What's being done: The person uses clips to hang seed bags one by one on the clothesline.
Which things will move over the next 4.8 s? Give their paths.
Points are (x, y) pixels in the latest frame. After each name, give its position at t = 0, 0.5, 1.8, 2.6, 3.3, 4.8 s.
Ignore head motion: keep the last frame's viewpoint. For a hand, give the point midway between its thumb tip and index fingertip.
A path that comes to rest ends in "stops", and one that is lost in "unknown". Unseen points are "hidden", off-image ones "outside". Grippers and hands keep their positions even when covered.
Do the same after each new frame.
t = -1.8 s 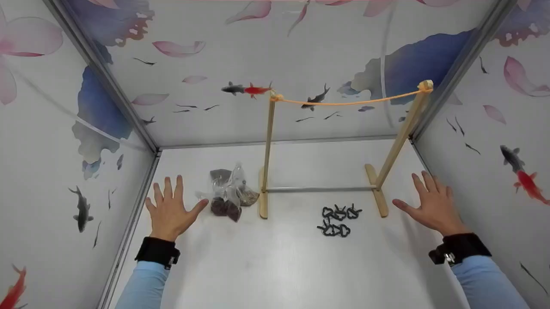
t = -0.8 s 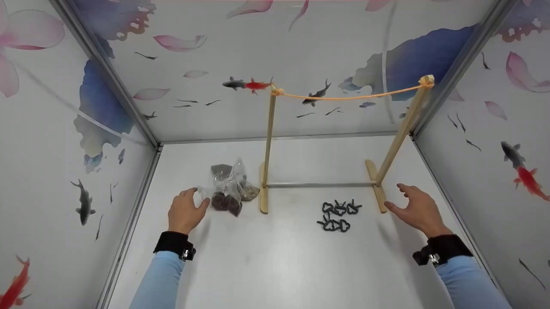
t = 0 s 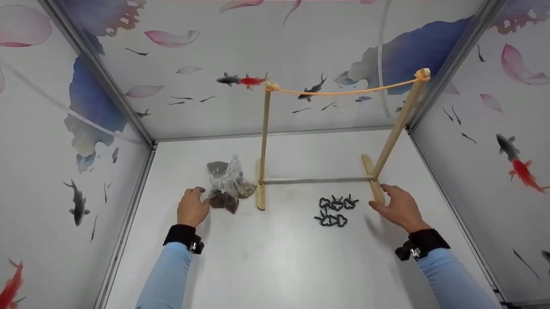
bag of dark red seeds: (216, 198) (214, 199) (213, 208) (227, 199) (242, 184) (286, 117)
dark green plastic clip: (350, 203) (350, 203) (352, 202) (354, 197) (343, 185) (314, 96)
left hand: (211, 195) (209, 203) (212, 197) (225, 185) (245, 169) (293, 88)
right hand: (379, 194) (362, 196) (361, 205) (363, 200) (353, 185) (329, 97)

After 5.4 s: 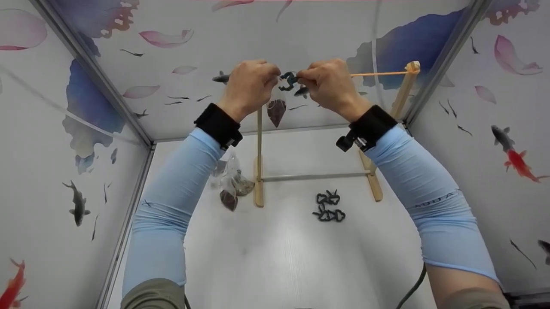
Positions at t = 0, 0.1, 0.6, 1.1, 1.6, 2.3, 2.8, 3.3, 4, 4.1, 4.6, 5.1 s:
bag of dark red seeds: (276, 110) (275, 110) (273, 115) (274, 115) (278, 125) (284, 125) stops
dark green plastic clip: (289, 81) (287, 78) (283, 90) (281, 89) (281, 101) (285, 107) stops
left hand: (282, 81) (282, 81) (283, 84) (283, 85) (282, 93) (257, 111) (242, 148) (245, 178) (251, 191) (252, 192) (274, 206) (323, 216)
right hand: (302, 81) (301, 78) (296, 87) (290, 91) (293, 102) (319, 129) (337, 164) (342, 202) (340, 213) (340, 213) (340, 213) (345, 211)

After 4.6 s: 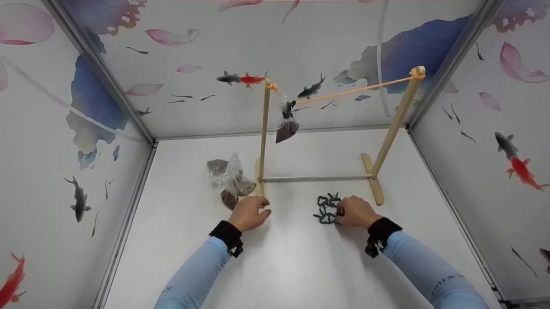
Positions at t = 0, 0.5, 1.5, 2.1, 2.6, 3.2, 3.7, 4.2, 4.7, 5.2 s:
dark green plastic clip: (325, 217) (326, 219) (302, 224) (290, 202) (280, 183) (290, 175) (289, 176) (302, 177) (308, 185) (309, 187)
left hand: (275, 208) (324, 219) (307, 221) (296, 217) (290, 184) (292, 170) (291, 172) (261, 173) (237, 186) (245, 175)
right hand: (341, 216) (346, 214) (342, 213) (336, 209) (321, 198) (301, 182) (299, 180) (313, 180) (320, 185) (321, 186)

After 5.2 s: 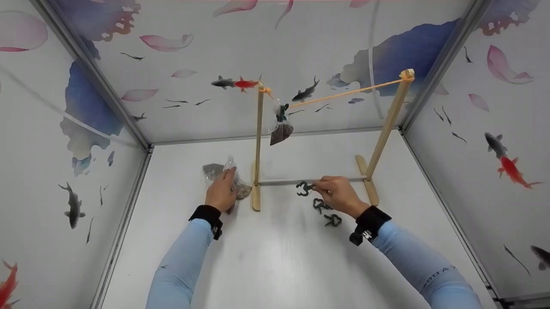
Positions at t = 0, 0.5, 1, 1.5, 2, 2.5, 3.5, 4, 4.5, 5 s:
bag of tan seeds: (242, 191) (242, 193) (249, 191) (273, 176) (302, 149) (303, 131) (300, 129) (301, 129) (306, 141) (309, 136)
dark green plastic clip: (304, 189) (308, 185) (316, 175) (317, 150) (323, 119) (322, 101) (305, 110) (306, 108) (308, 118) (306, 118)
left hand: (241, 179) (243, 182) (254, 179) (279, 157) (305, 125) (305, 104) (305, 104) (305, 106) (307, 117) (306, 132)
right hand: (316, 188) (319, 186) (327, 175) (330, 149) (336, 120) (335, 101) (320, 109) (313, 114) (315, 124) (322, 136)

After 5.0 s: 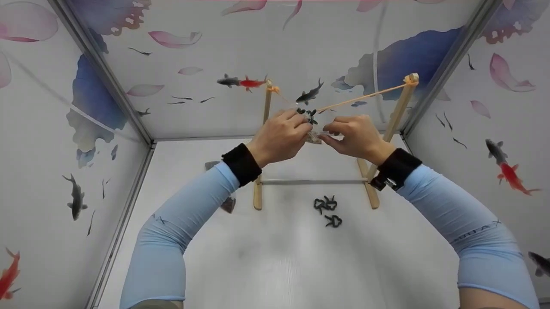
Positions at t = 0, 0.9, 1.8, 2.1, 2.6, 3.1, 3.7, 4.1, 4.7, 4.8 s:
dark green plastic clip: (330, 203) (330, 203) (330, 203) (330, 201) (331, 202) (329, 203) (316, 195) (298, 198) (295, 204) (296, 204)
left hand: (311, 131) (282, 168) (261, 208) (262, 211) (264, 212) (265, 212) (274, 208) (291, 200) (298, 205) (298, 206)
right hand: (326, 136) (343, 172) (336, 202) (334, 203) (335, 206) (334, 205) (318, 197) (304, 203) (301, 207) (301, 207)

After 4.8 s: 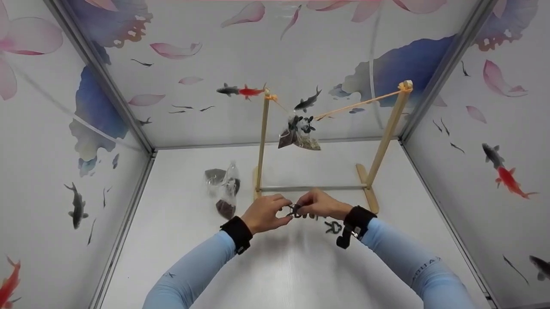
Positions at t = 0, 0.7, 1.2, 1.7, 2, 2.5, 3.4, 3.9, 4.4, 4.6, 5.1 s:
bag of brown seeds: (225, 207) (225, 207) (225, 207) (225, 207) (225, 207) (230, 211) (238, 217) (246, 214) (260, 206) (267, 203) (304, 192)
dark green plastic clip: (294, 209) (285, 208) (286, 206) (291, 201) (301, 201) (308, 209) (303, 228) (298, 231) (305, 225) (313, 213) (328, 189)
left hand: (297, 212) (284, 214) (286, 214) (293, 214) (272, 201) (239, 191) (244, 198) (251, 199) (265, 193) (274, 191) (309, 176)
right hand: (300, 214) (301, 209) (295, 214) (293, 207) (300, 210) (309, 214) (303, 227) (302, 231) (308, 225) (315, 212) (332, 186)

